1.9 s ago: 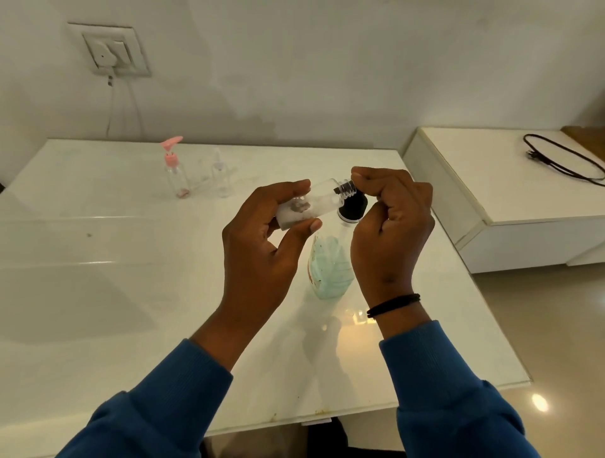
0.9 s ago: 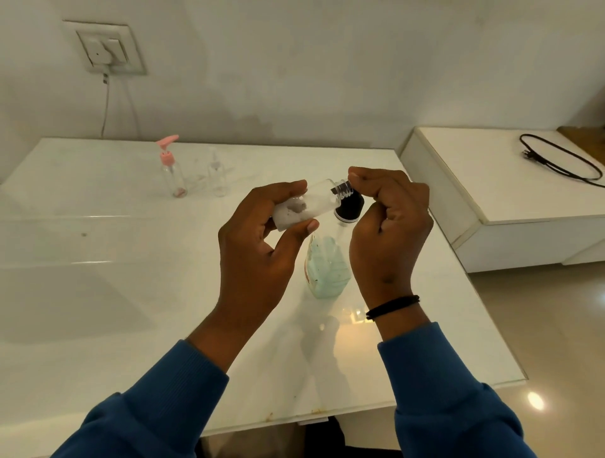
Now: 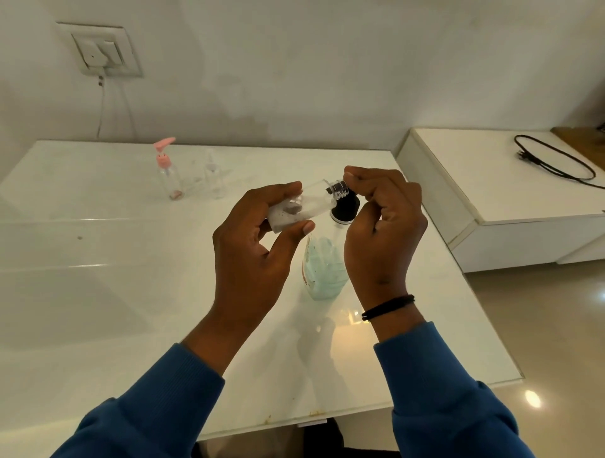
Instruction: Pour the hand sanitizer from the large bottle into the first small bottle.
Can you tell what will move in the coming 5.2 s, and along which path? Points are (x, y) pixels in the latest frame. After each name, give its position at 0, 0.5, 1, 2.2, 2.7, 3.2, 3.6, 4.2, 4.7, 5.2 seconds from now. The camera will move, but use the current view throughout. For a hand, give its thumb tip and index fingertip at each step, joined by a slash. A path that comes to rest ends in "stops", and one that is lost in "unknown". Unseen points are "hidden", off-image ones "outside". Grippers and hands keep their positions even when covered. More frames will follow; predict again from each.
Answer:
right hand: (380, 195)/(350, 176) (380, 193)/(352, 172) (381, 190)/(354, 171) (367, 183)/(347, 171) (355, 169)/(356, 168) (356, 169)/(360, 184) (357, 167)/(360, 181) (358, 171)/(359, 188) (357, 173)/(360, 191) (355, 171)/(364, 193)

